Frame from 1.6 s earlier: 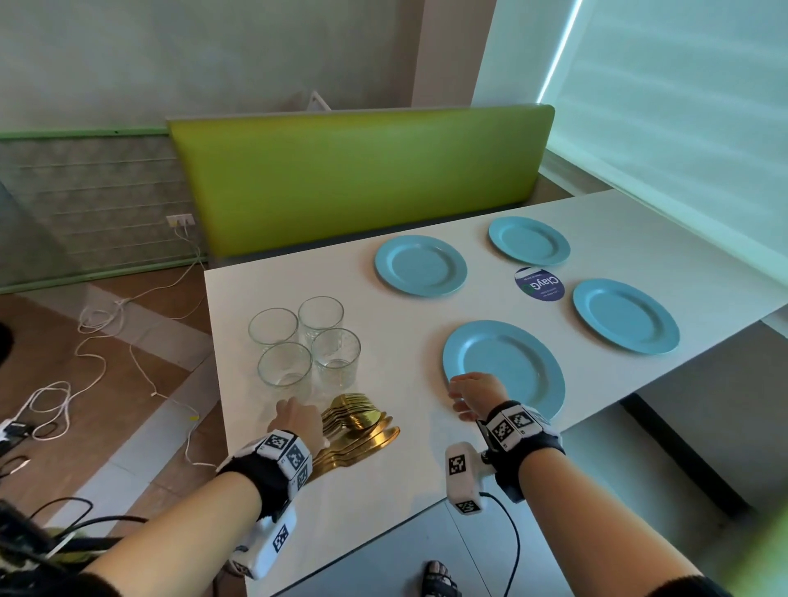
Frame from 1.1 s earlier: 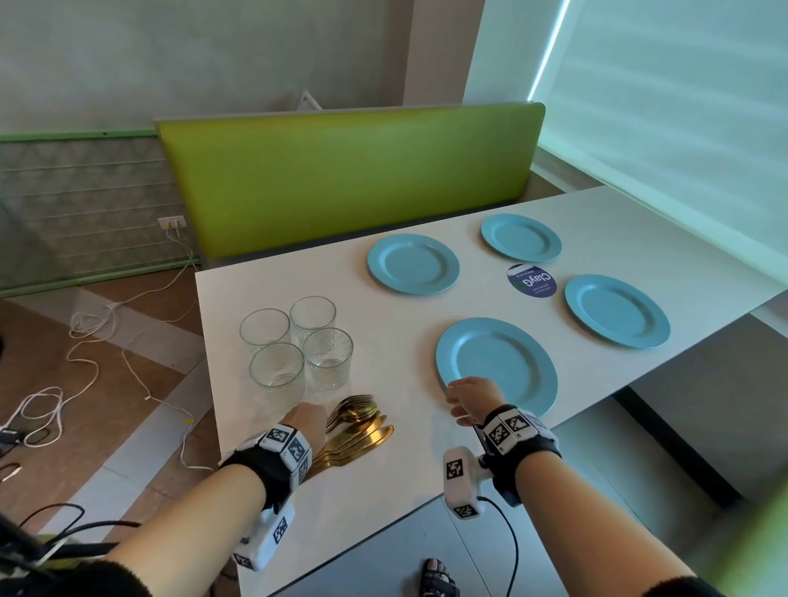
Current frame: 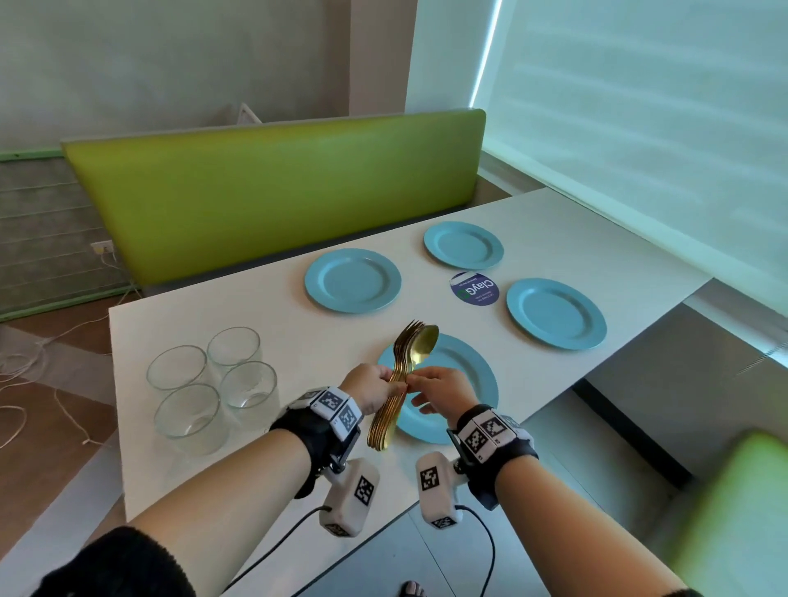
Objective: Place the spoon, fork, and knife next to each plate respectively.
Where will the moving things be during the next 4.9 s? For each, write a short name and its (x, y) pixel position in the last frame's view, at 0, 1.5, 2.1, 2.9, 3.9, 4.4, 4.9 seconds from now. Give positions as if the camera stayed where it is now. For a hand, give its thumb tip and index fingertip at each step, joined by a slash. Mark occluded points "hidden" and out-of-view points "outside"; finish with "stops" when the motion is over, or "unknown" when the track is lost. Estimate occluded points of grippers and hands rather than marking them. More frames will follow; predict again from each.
bunch of gold forks and spoons: (396, 382) (432, 326) (457, 306) (493, 276) (495, 276) (496, 280) (486, 283)
gold spoon: hidden (474, 366) (464, 381) stops
gold spoon: hidden hidden hidden (520, 311) (556, 325) stops
left hand: (406, 389)/(405, 388) (439, 332)/(441, 329) (465, 314)/(465, 310) (497, 284)/(500, 278) (502, 283)/(504, 277) (501, 287)/(503, 281) (499, 288)/(482, 289)
right hand: (408, 378)/(407, 382) (487, 350)/(480, 358) (477, 305)/(481, 315) (536, 277)/(539, 276) (581, 294)/(584, 304) (574, 292)/(579, 302) (583, 283)/(577, 289)

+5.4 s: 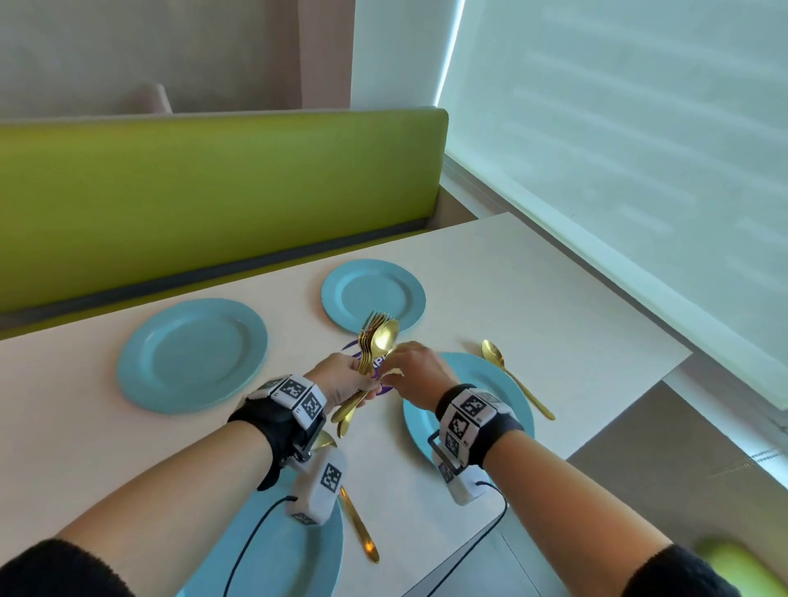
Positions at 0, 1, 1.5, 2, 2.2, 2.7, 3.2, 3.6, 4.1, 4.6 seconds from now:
bunch of gold forks and spoons: (364, 367) (295, 295) (286, 300) (290, 297) (293, 300) (293, 305) (258, 319) (206, 331) (188, 324) (196, 327)
gold spoon: (373, 359) (396, 281) (428, 280) (418, 277) (417, 277) (424, 284) stops
gold spoon: hidden hidden hidden hidden hidden (309, 293) (276, 317) (258, 320) (276, 324) (274, 331)
left hand: (377, 386)/(376, 385) (305, 299)/(309, 301) (291, 301)/(297, 301) (293, 302)/(299, 297) (295, 304)/(302, 299) (306, 311)/(305, 309) (276, 324)/(274, 322) (211, 323)/(219, 328) (191, 328)/(196, 322) (201, 330)/(206, 325)
right hand: (383, 377)/(376, 374) (401, 282)/(399, 283) (436, 286)/(439, 293) (427, 284)/(427, 291) (423, 283)/(425, 290) (335, 283)/(334, 283) (279, 319)/(271, 315) (278, 310)/(272, 318) (274, 321)/(279, 321) (279, 325)/(282, 327)

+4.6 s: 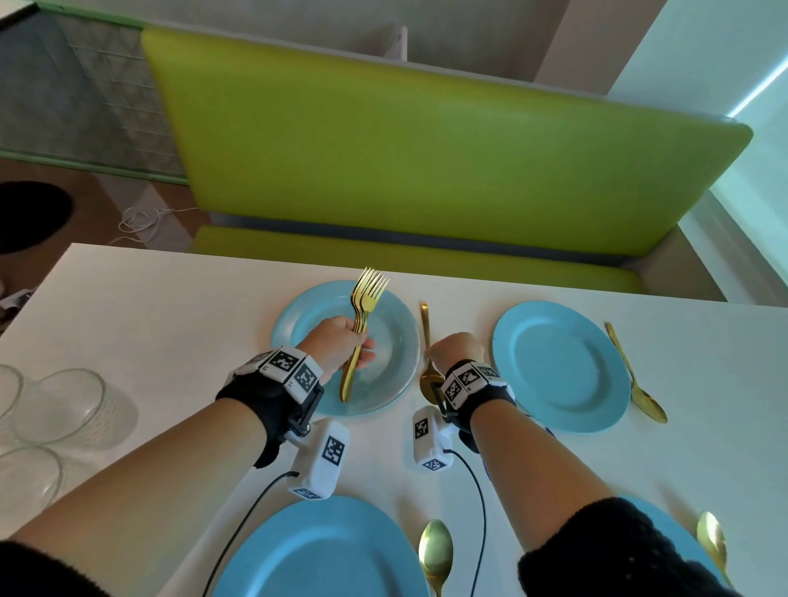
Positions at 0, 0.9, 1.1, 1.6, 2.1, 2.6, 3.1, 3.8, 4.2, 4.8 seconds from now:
bunch of gold forks and spoons: (358, 330) (384, 347) (398, 348) (379, 320) (387, 328) (395, 332) (380, 345) (272, 386) (197, 397) (148, 320)
gold fork: hidden (390, 361) (401, 369) (474, 360) (474, 352) (482, 353) stops
gold fork: hidden hidden hidden hidden hidden hidden hidden hidden (198, 417) (272, 356)
left hand: (361, 334)/(369, 333) (397, 360)/(397, 354) (412, 352)/(409, 360) (392, 314)/(388, 319) (400, 322)/(398, 330) (410, 327)/(405, 334) (393, 340)/(391, 344) (281, 415)/(287, 411) (202, 427)/(215, 428) (150, 319)/(163, 321)
right hand: (434, 351)/(434, 349) (403, 348)/(397, 345) (422, 358)/(417, 358) (477, 362)/(482, 372) (481, 359)/(490, 354) (488, 358)/(502, 356) (484, 352)/(503, 357) (289, 403)/(285, 386) (221, 418)/(211, 411) (268, 361)/(280, 362)

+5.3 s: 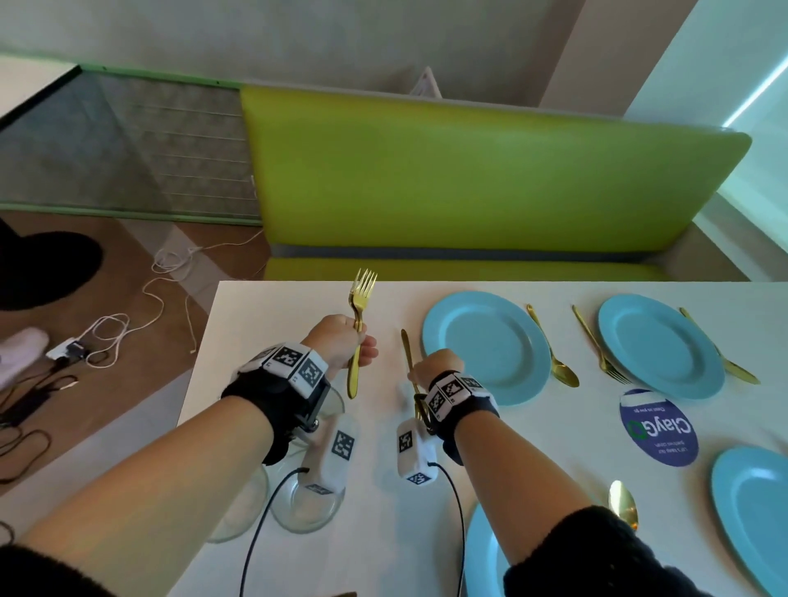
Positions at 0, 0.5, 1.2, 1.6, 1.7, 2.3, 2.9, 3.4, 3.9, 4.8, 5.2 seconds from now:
bunch of gold forks and spoons: (358, 331) (357, 326) (354, 331) (384, 340) (400, 344) hidden hidden hidden hidden hidden hidden
gold fork: (412, 372) (408, 355) (414, 343) stops
gold fork: hidden hidden hidden hidden hidden (556, 406) (716, 552) (706, 551) (726, 553) stops
gold fork: hidden hidden hidden hidden hidden (534, 407) (615, 470) (630, 480) (642, 487) (657, 494) (658, 499)
left hand: (360, 329)/(369, 332) (360, 324)/(367, 327) (357, 330)/(364, 329) (382, 349)/(393, 337) (402, 354)/(409, 341) (539, 421)/(537, 398) (612, 480)/(613, 458) (625, 489)/(629, 470) (639, 495)/(639, 476) (655, 503)/(655, 484) (658, 506)/(655, 486)
right hand: (415, 370)/(423, 377) (416, 360)/(418, 363) (412, 345)/(428, 351) (406, 322)/(418, 343) (411, 329)/(417, 355) (549, 395)/(558, 418) (709, 544)/(705, 547) (716, 560)/(710, 560) (727, 556)/(747, 555) (758, 581)/(736, 572) (767, 586)/(735, 572)

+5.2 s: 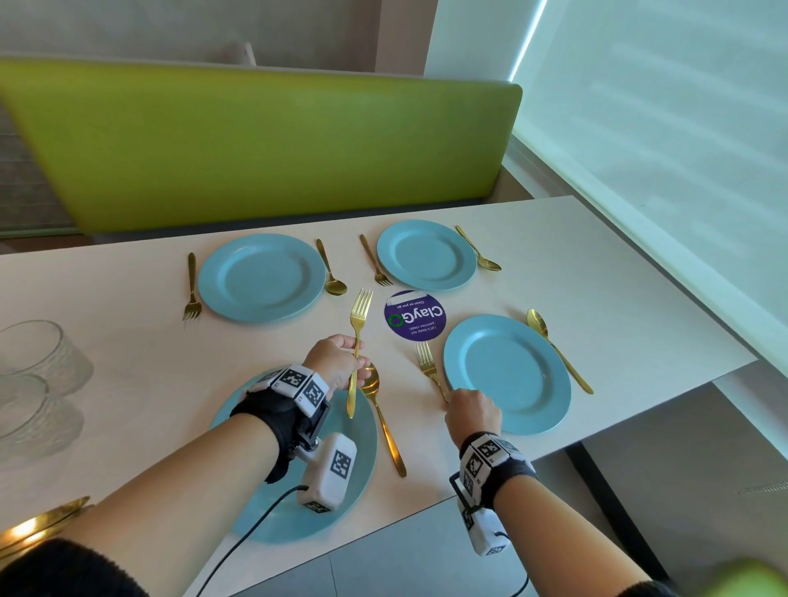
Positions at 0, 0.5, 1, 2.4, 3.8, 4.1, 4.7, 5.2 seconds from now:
gold fork: (356, 351) (345, 363) (244, 406) (191, 466) (194, 454) stops
bunch of gold knives: (33, 527) (33, 527) (33, 527) (33, 527) outside outside (36, 518) (33, 454)
gold knife: hidden hidden hidden hidden hidden hidden (54, 504) (130, 495)
left hand: (364, 358)/(365, 346) (349, 352)/(355, 360) (233, 386)/(239, 399) (57, 464)/(53, 468) outside outside (77, 513)/(73, 522) (73, 447)/(72, 453)
right hand: (463, 403)/(454, 403) (361, 382)/(365, 379) (238, 416)/(233, 428) (184, 488)/(220, 481) (88, 547)/(93, 562) (43, 554)/(56, 568) (89, 503)/(87, 499) (155, 490)/(162, 482)

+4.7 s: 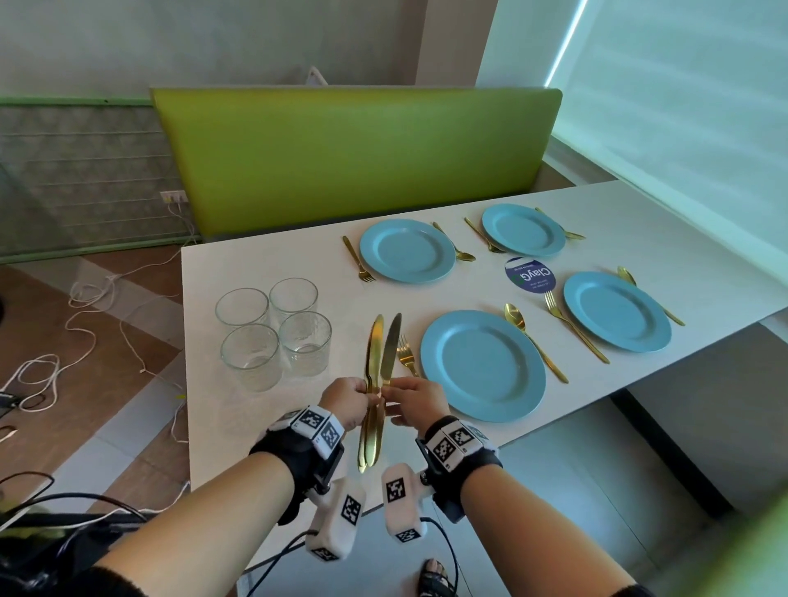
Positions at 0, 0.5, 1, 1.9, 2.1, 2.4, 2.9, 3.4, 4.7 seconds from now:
bunch of gold knives: (372, 393) (349, 343) (346, 344) (351, 350) (353, 352) (360, 352) (437, 322) (505, 252) (572, 242)
gold knife: (384, 382) (399, 391) (402, 383) (405, 380) (417, 396) stops
gold knife: hidden hidden hidden hidden hidden hidden (438, 339) (538, 310) (558, 325)
left hand: (376, 399)/(383, 400) (357, 358)/(366, 359) (356, 360)/(363, 358) (359, 370)/(366, 360) (361, 371)/(368, 363) (367, 374)/(377, 362) (435, 361)/(439, 352) (460, 305)/(467, 297) (512, 296)/(514, 287)
right hand: (383, 392)/(382, 389) (404, 393)/(400, 391) (407, 383)/(407, 387) (415, 389)/(411, 390) (424, 384)/(417, 387) (442, 375)/(441, 379) (434, 345)/(435, 353) (538, 319)/(538, 325) (575, 328)/(571, 333)

